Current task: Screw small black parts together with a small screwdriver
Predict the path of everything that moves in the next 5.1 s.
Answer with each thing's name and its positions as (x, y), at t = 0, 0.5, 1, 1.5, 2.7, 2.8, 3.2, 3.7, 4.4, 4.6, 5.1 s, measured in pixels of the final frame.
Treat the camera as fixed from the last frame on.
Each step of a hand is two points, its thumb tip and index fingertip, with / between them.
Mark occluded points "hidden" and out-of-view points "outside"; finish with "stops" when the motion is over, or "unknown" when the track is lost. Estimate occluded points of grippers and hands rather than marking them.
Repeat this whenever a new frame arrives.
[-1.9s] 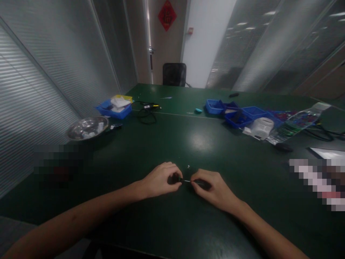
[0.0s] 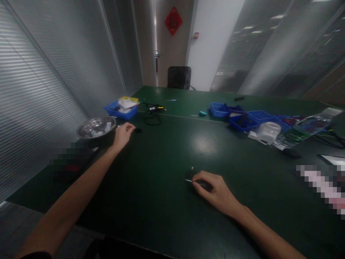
small black plastic part: (138, 131) (138, 131) (139, 130) (140, 130) (180, 181) (180, 181) (179, 181) (179, 181) (129, 130) stops
left hand: (143, 133)/(142, 133) (144, 133)/(144, 130) (147, 134)/(147, 132) (147, 135)/(148, 132) (190, 193)/(191, 188) (190, 193)/(191, 188) (189, 192)/(190, 187) (186, 191)/(189, 187) (138, 137)/(138, 134) (134, 135)/(136, 134) (134, 143)/(132, 143)

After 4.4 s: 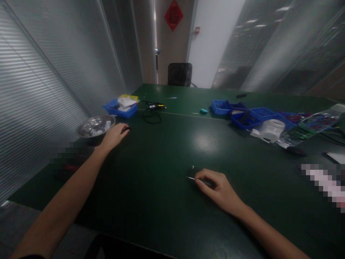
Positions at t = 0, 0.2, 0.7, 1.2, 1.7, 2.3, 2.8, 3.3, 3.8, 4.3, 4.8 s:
small black plastic part: (128, 129) (126, 128) (128, 130) (128, 130) (128, 130) (128, 130) (128, 130) (128, 130) (127, 130) (182, 177) (181, 178)
left hand: (138, 136)/(138, 133) (134, 133)/(135, 132) (134, 142)/(131, 142) (134, 133)/(133, 132) (135, 133)/(134, 130) (134, 131)/(135, 130) (135, 132)/(135, 131) (135, 134)/(135, 132) (137, 135)/(137, 135) (189, 184)/(192, 183) (191, 188)/(194, 183)

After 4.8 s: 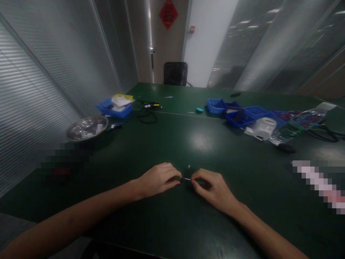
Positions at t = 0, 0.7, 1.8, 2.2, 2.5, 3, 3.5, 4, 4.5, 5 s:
small black plastic part: (177, 178) (174, 178) (130, 131) (130, 131) (130, 131) (130, 131) (130, 131) (130, 131) (130, 131) (145, 141)
left hand: (186, 188)/(190, 183) (187, 189)/(186, 185) (135, 132)/(134, 129) (122, 126)/(126, 129) (127, 137)/(132, 133) (132, 136)/(131, 136) (133, 133)/(131, 132) (137, 133)/(136, 130) (139, 134)/(138, 133) (154, 146)/(154, 144)

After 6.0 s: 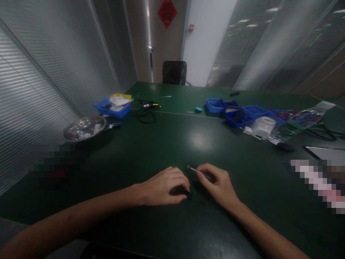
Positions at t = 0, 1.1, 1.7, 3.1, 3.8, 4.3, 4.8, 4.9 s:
small black plastic part: (184, 192) (121, 131) stops
left hand: (193, 204)/(197, 198) (130, 135)/(133, 130) (131, 133)/(134, 128) (129, 131)/(133, 129) (126, 130)/(127, 127) stops

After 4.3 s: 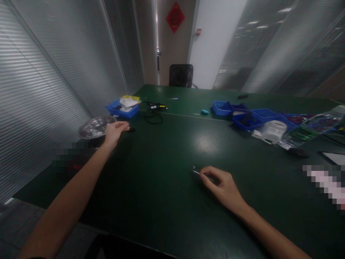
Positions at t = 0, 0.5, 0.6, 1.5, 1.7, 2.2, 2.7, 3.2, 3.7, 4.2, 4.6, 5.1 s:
small black-handled screwdriver: (208, 176) (208, 177) (208, 177) (208, 177) (208, 177) (208, 176) (208, 176) (208, 176) (207, 177) (207, 176) (207, 177) (206, 184)
small black plastic part: (132, 130) (132, 130) (132, 130) (132, 130) (132, 130) (132, 130) (132, 130) (132, 130) (131, 130) (136, 133) (178, 170) (183, 180)
left hand: (137, 129)/(136, 128) (135, 129)/(135, 127) (136, 129)/(136, 127) (140, 133)/(139, 131) (140, 134)/(139, 132) (140, 135)/(139, 133) (139, 134)/(139, 133) (139, 134)/(138, 132) (140, 134)/(140, 133) (145, 137)/(145, 136) (185, 176)/(186, 174) (191, 192)/(196, 187)
right hand: (211, 179)/(208, 182) (210, 180)/(208, 182) (211, 180)/(208, 182) (210, 180)/(208, 182) (210, 180)/(208, 182) (210, 180)/(208, 182) (210, 180)/(208, 182) (210, 180)/(208, 182) (210, 180)/(208, 182) (210, 180)/(208, 182) (210, 181)/(208, 183) (209, 189)/(207, 192)

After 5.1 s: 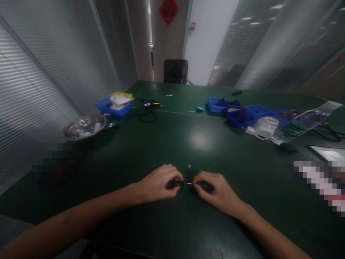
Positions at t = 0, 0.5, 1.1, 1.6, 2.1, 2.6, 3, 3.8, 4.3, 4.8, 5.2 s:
small black plastic part: (177, 184) (178, 184) (179, 187) (167, 168) (119, 127) (119, 128) (118, 128) (118, 128) (118, 128) (142, 133) (176, 181)
left hand: (186, 194)/(191, 188) (188, 195)/(189, 190) (190, 198)/(191, 193) (172, 172)/(178, 172) (127, 135)/(127, 132) (125, 134)/(126, 133) (125, 132)/(127, 128) (127, 131)/(128, 128) (127, 132)/(127, 129) (152, 140)/(153, 132) (186, 192)/(194, 180)

